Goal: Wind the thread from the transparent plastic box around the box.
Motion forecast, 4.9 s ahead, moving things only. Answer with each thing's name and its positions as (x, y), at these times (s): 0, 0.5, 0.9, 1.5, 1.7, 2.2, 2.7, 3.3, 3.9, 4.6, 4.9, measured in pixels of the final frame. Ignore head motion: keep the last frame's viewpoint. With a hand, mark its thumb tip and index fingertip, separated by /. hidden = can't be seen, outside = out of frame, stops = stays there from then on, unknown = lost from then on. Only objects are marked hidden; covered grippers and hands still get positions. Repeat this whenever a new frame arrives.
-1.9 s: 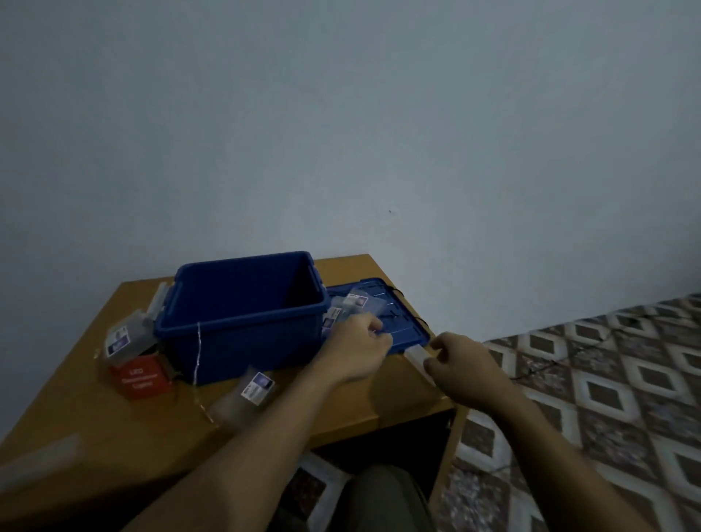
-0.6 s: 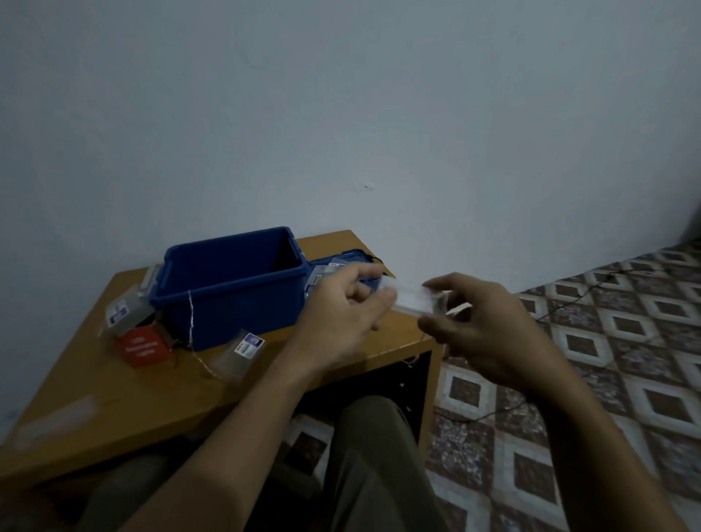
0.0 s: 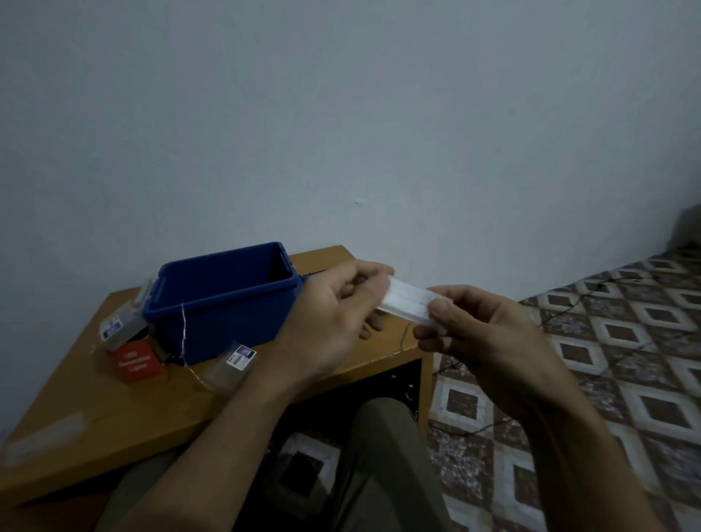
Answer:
transparent plastic box with thin wire: (414, 303) (406, 328) (411, 318) (424, 290) (420, 289) (416, 298) (422, 288) (405, 347) (416, 291) stops
left hand: (377, 274)/(392, 271) (387, 310)/(392, 323) (403, 282)/(401, 307) (422, 307)/(427, 314) (419, 308)/(424, 307) (417, 319)/(432, 315) (409, 320)/(404, 348) (416, 275)/(397, 309) (413, 311)/(418, 324) (408, 322)/(415, 304) (400, 313)/(413, 308)
right hand: (440, 309)/(420, 302) (427, 326)/(419, 318) (426, 314)/(421, 299) (444, 294)/(437, 282) (440, 293)/(433, 287) (434, 309)/(423, 310) (445, 297)/(427, 293) (422, 343)/(421, 346) (430, 300)/(425, 281) (433, 298)/(422, 281) (430, 295)/(422, 282)

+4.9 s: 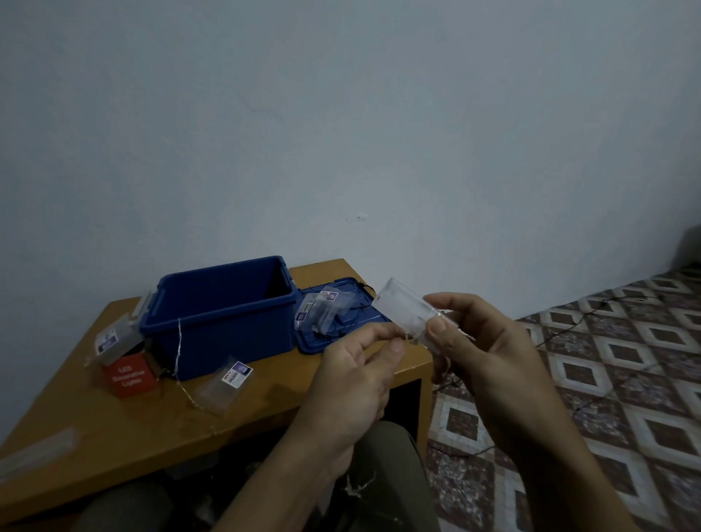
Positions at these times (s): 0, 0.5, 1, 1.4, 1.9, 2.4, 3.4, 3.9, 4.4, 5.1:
transparent plastic box with thin wire: (414, 316) (416, 327) (411, 377) (426, 321) (414, 320) (415, 312) (415, 321) (419, 340) (416, 367) (408, 313)
left hand: (399, 339)/(412, 333) (417, 356)/(415, 386) (402, 305)/(399, 342) (420, 327)/(429, 345) (403, 341)/(414, 361) (407, 344)/(417, 337) (400, 346)/(421, 341) (414, 348)/(409, 372) (420, 298)/(409, 336) (387, 320)/(406, 324)
right hand: (430, 322)/(422, 308) (442, 343)/(416, 327) (425, 372)/(419, 368) (436, 332)/(429, 305) (428, 328)/(420, 295) (429, 323)/(422, 295) (434, 328)/(419, 303) (450, 356)/(412, 331) (426, 364)/(417, 338) (427, 326)/(416, 291)

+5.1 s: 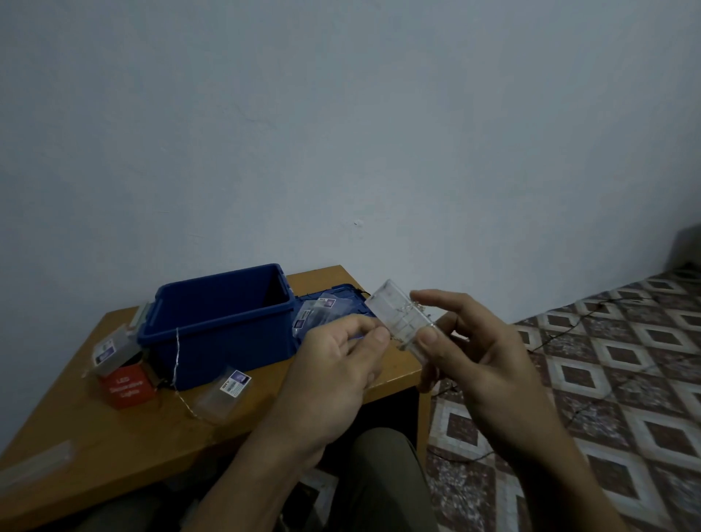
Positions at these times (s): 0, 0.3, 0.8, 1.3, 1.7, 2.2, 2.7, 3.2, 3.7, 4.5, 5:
transparent plastic box with thin wire: (403, 320) (400, 328) (394, 325) (397, 326) (398, 345) (397, 394) (412, 329) (399, 323) (390, 330) (390, 334) (391, 327)
left hand: (383, 328)/(401, 331) (380, 337)/(393, 346) (374, 344)/(392, 345) (376, 340)/(400, 336) (390, 365)/(383, 386) (399, 339)/(385, 369) (391, 324)/(388, 304) (381, 319)/(396, 332) (371, 323)/(381, 356) (366, 326)/(374, 358) (369, 326)/(383, 346)
right hand: (422, 332)/(410, 298) (420, 337)/(408, 315) (415, 336)/(401, 310) (421, 337)/(404, 314) (431, 356)/(399, 330) (409, 385)/(395, 376) (422, 339)/(415, 307) (417, 330)/(405, 308) (409, 336)/(397, 313) (407, 341)/(396, 316) (407, 335)/(396, 312)

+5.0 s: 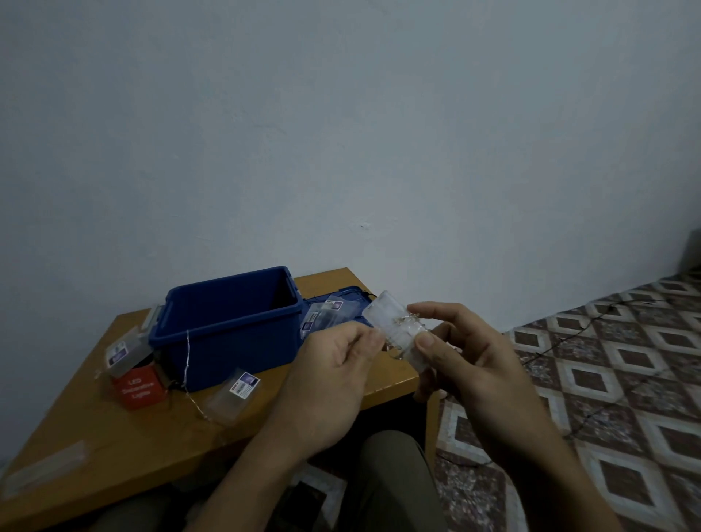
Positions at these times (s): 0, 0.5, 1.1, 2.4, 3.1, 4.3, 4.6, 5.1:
transparent plastic box with thin wire: (400, 329) (409, 324) (387, 392) (399, 323) (396, 329) (397, 327) (401, 330) (385, 386)
left hand: (378, 328)/(392, 348) (378, 349)/(386, 376) (383, 313)/(369, 342) (377, 317)/(392, 318) (370, 323)/(391, 328) (361, 337)/(381, 335) (367, 340)/(371, 361) (396, 346)/(354, 361)
right hand: (416, 337)/(405, 314) (434, 333)/(416, 307) (408, 378)/(385, 363) (418, 336)/(409, 293) (415, 342)/(402, 302) (420, 336)/(405, 308) (416, 339)/(403, 315) (406, 379)/(383, 356)

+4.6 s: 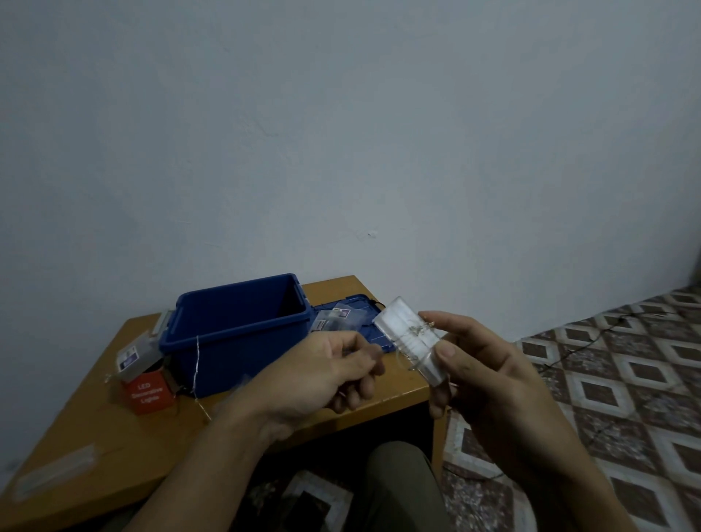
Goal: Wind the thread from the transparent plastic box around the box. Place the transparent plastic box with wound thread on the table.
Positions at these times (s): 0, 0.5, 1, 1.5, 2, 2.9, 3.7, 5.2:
transparent plastic box with thin wire: (413, 341) (397, 397) (409, 374) (399, 341) (389, 351) (359, 369) (267, 354) (298, 361)
small clear plastic bag with label: (236, 403) (236, 403) (236, 403) (236, 403) (236, 403) (236, 403) (236, 403) (262, 382)
left hand: (378, 350)/(381, 371) (408, 357)/(365, 371) (393, 331)/(389, 358) (383, 329)/(373, 325) (377, 341)/(379, 350) (343, 344)/(345, 346) (243, 332)/(257, 331) (249, 391)/(244, 358)
right hand: (428, 351)/(415, 326) (418, 391)/(395, 367) (412, 377)/(398, 350) (415, 360)/(403, 324) (397, 372)/(384, 330) (363, 357)/(350, 354) (257, 336)/(260, 352) (292, 357)/(293, 363)

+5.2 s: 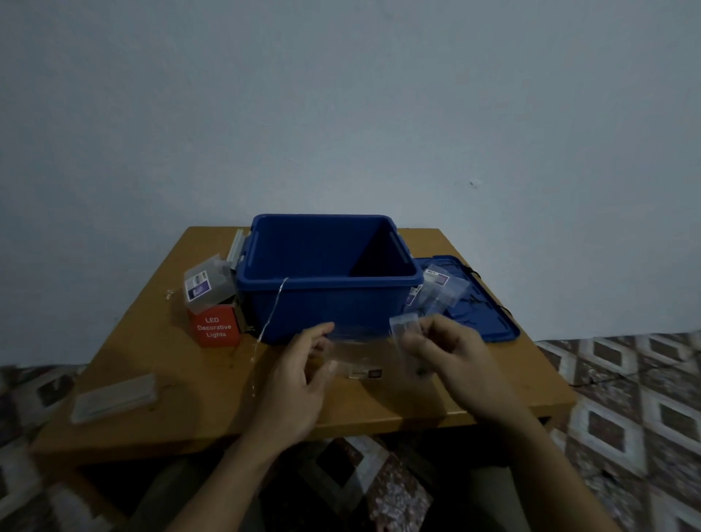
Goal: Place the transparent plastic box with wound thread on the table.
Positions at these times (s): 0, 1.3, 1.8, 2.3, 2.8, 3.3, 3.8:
transparent plastic box with thin wire: (410, 343) (359, 348) (343, 358) (345, 362) stops
small clear plastic bag with label: (359, 358) (353, 357) (341, 351) (346, 357) (346, 363) stops
left hand: (335, 359)/(336, 319) (337, 350)/(346, 321) (319, 352)/(336, 342) (323, 349)/(312, 324) (314, 346)/(327, 336) (327, 342)/(332, 332) (335, 349)/(338, 349)
right hand: (404, 337)/(401, 343) (360, 339)/(357, 338) (349, 373)/(349, 362) (376, 342)/(369, 338) (375, 351)/(369, 351) (363, 350)/(370, 350) (367, 348)/(366, 359)

